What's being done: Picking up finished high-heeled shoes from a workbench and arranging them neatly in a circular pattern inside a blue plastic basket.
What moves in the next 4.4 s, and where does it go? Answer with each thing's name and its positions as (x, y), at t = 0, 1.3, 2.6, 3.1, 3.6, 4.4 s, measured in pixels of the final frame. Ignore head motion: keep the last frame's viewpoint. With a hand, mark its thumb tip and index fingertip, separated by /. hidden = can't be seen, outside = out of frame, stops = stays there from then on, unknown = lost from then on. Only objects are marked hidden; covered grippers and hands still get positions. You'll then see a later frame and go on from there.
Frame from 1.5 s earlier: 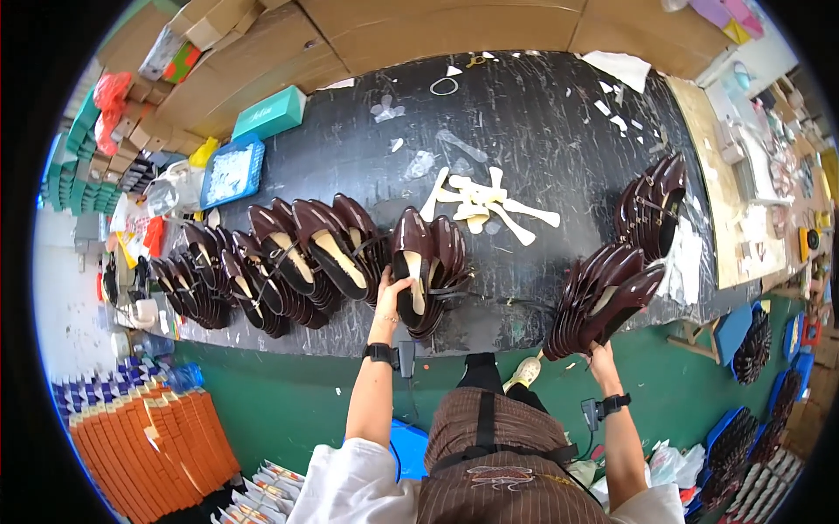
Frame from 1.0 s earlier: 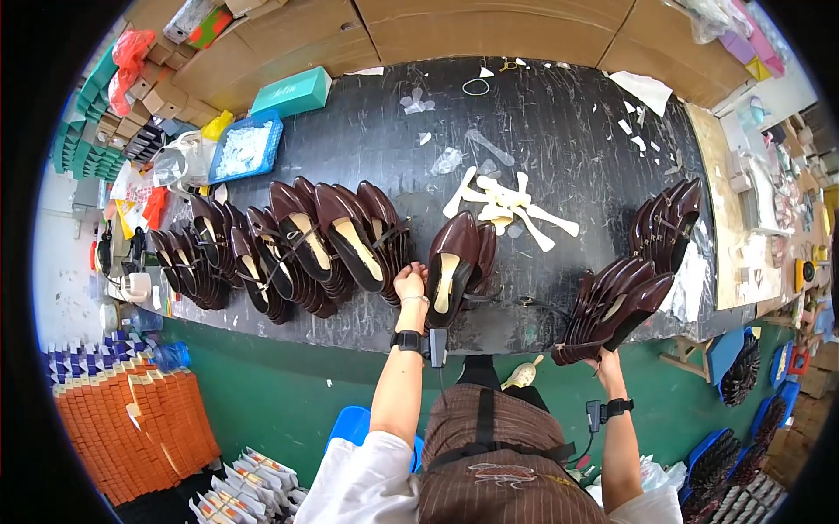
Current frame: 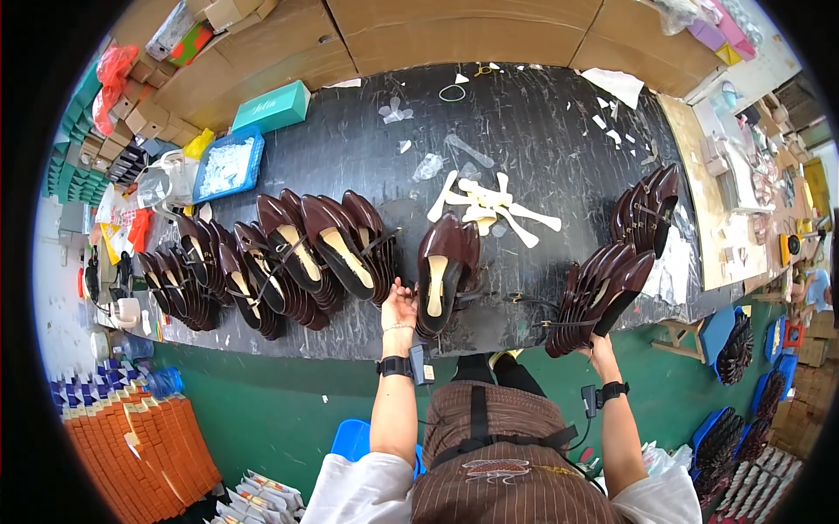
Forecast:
stack of burgundy shoes: (598, 299) (587, 289) (663, 418) (693, 450) (740, 411) (781, 364)
stack of burgundy shoes: (446, 269) (432, 273) (580, 391) (698, 356) (761, 330) (784, 267)
left hand: (392, 284)/(398, 279) (390, 283)/(392, 294) (539, 398)/(537, 391) (668, 374)/(659, 373) (746, 344)/(738, 345) (775, 283)/(772, 284)
right hand: (588, 331)/(586, 320) (574, 328)/(578, 320) (645, 449)/(647, 438) (679, 464)/(681, 455) unknown

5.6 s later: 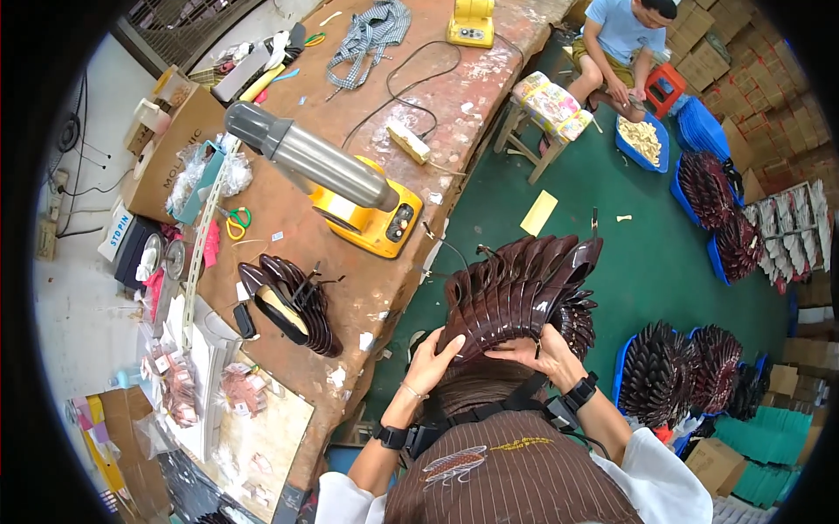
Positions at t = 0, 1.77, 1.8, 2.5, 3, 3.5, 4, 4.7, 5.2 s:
stack of burgundy shoes: (514, 293) (476, 240) (476, 240) (440, 244) (412, 255) (390, 270) (440, 251) (469, 229) (428, 244)
left hand: (462, 339)/(456, 325) (416, 294)/(408, 276) (414, 295)/(407, 277) (388, 309)/(382, 296) (372, 324)/(367, 313) (360, 348)/(354, 337) (389, 311)/(381, 298) (406, 279)/(399, 265) (375, 308)/(368, 297)
right hand: (523, 317)/(495, 314) (493, 253)/(465, 260) (492, 252)/(463, 260) (457, 267)/(434, 267) (437, 273)/(415, 277) (415, 290)/(395, 294) (458, 269)/(436, 275) (484, 251)/(460, 252) (444, 269)/(421, 270)

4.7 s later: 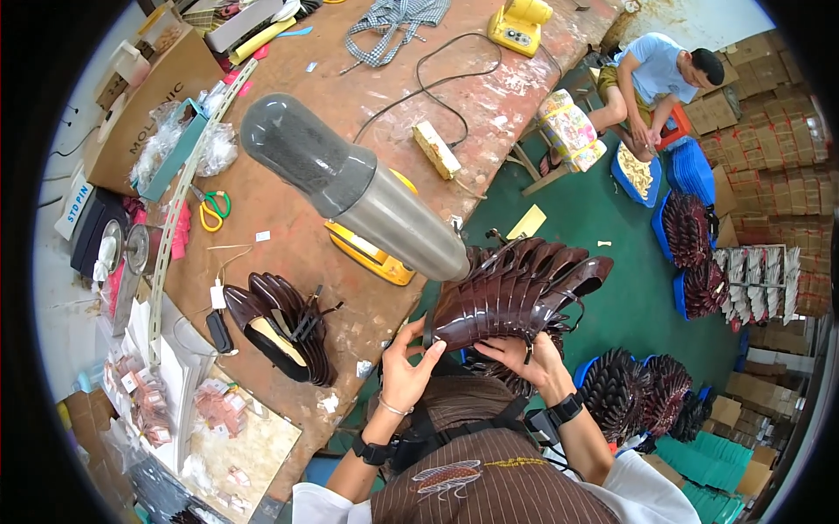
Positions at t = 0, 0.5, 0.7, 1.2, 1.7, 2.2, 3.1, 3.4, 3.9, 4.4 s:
stack of burgundy shoes: (511, 293) (465, 303) (452, 311) (474, 306) (512, 285) (449, 303) (498, 335) (546, 355) (553, 301) (506, 310)
left hand: (443, 344)/(429, 320) (404, 373)/(390, 353) (395, 381)/(381, 364) (413, 367)/(400, 350) (439, 333)/(426, 310) (387, 364)/(377, 346) (448, 341)/(448, 325) (509, 364)/(508, 345) (535, 313)/(531, 302) (504, 323)/(491, 319)
right hand: (520, 316)/(492, 311) (477, 331)/(451, 327) (465, 336)/(439, 335) (485, 332)/(460, 330) (517, 309)/(488, 304) (465, 323)/(439, 321) (498, 400)/(498, 379) (549, 406)/(546, 385) (558, 317)/(555, 312) (515, 324)/(511, 321)

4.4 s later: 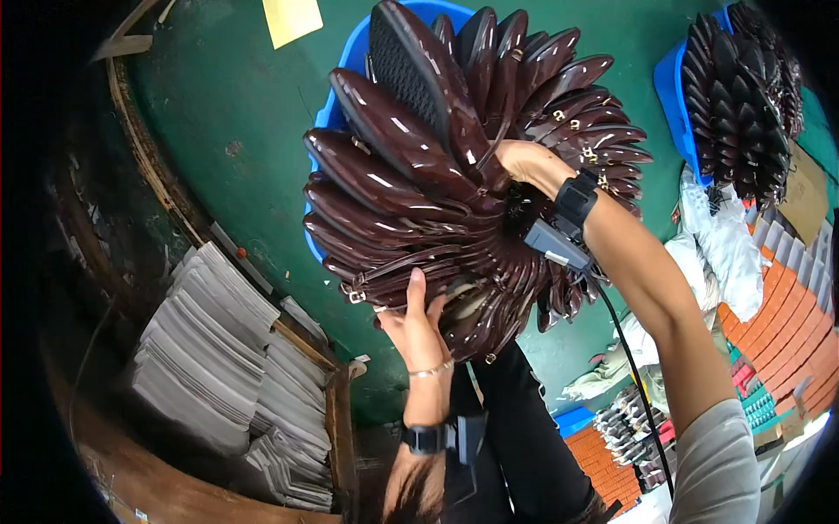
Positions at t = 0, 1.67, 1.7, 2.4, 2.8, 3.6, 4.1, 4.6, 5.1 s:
left hand: (418, 276)/(393, 270) outside outside outside outside unknown
right hand: (475, 162)/(462, 158) outside outside outside outside unknown

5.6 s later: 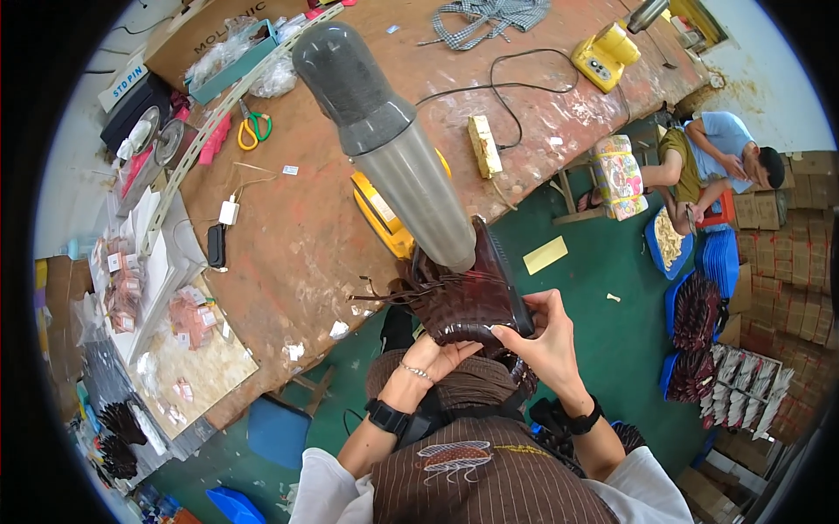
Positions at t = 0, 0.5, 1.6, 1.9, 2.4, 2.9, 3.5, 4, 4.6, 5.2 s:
stack of burgundy shoes: (465, 291) (441, 302) (527, 317) (524, 313) (476, 294) (444, 302) (423, 326) (499, 341) (537, 344) (548, 398)
left hand: (457, 316)/(472, 312) (440, 322)/(457, 315) (496, 345)/(511, 342) (496, 333)/(508, 333) (462, 315)/(478, 314) (435, 316)/(455, 312) (416, 353)/(430, 347) (470, 367)/(484, 365) (492, 375)/(498, 339) (522, 378)/(531, 358)
right hand: (499, 329)/(527, 302) (477, 326)/(504, 302) (536, 388)/(581, 347) (537, 375)/(574, 336) (515, 328)/(532, 301) (486, 310)/(504, 298) (467, 368)/(485, 338) (524, 414)/(545, 387) (516, 383)/(516, 388) (537, 412)/(538, 405)

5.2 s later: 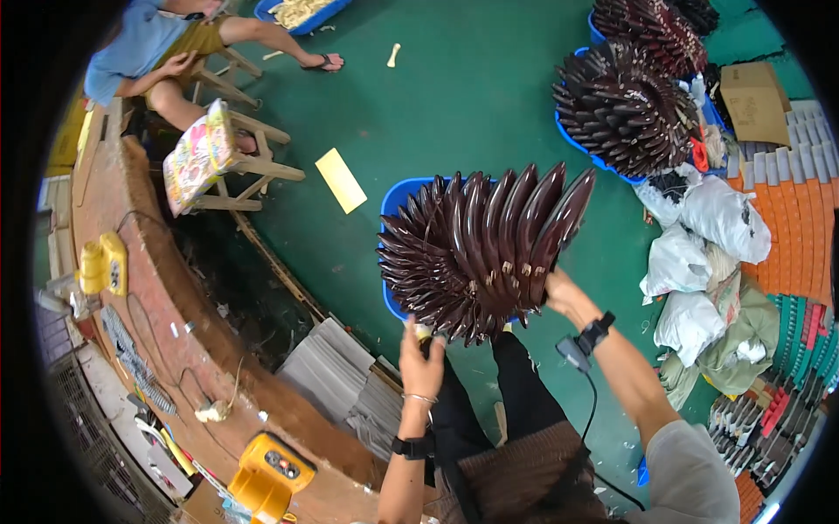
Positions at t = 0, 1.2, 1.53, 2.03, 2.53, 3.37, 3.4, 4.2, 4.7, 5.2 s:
stack of burgundy shoes: (505, 242) (460, 219) (453, 203) hidden hidden hidden hidden hidden hidden hidden
left hand: (440, 340)/(411, 319) (418, 279)/(392, 264) (490, 401)/(472, 385) (591, 448)/(589, 437) (677, 420)/(675, 410) (663, 457)/(661, 453) (663, 456)/(661, 452) outside/(629, 520) outside outside
right hand: (527, 269)/(517, 260) (470, 240)/(467, 237) (513, 325)/(512, 326) (568, 262)/(550, 263) (557, 483)/(555, 479) outside outside outside outside outside

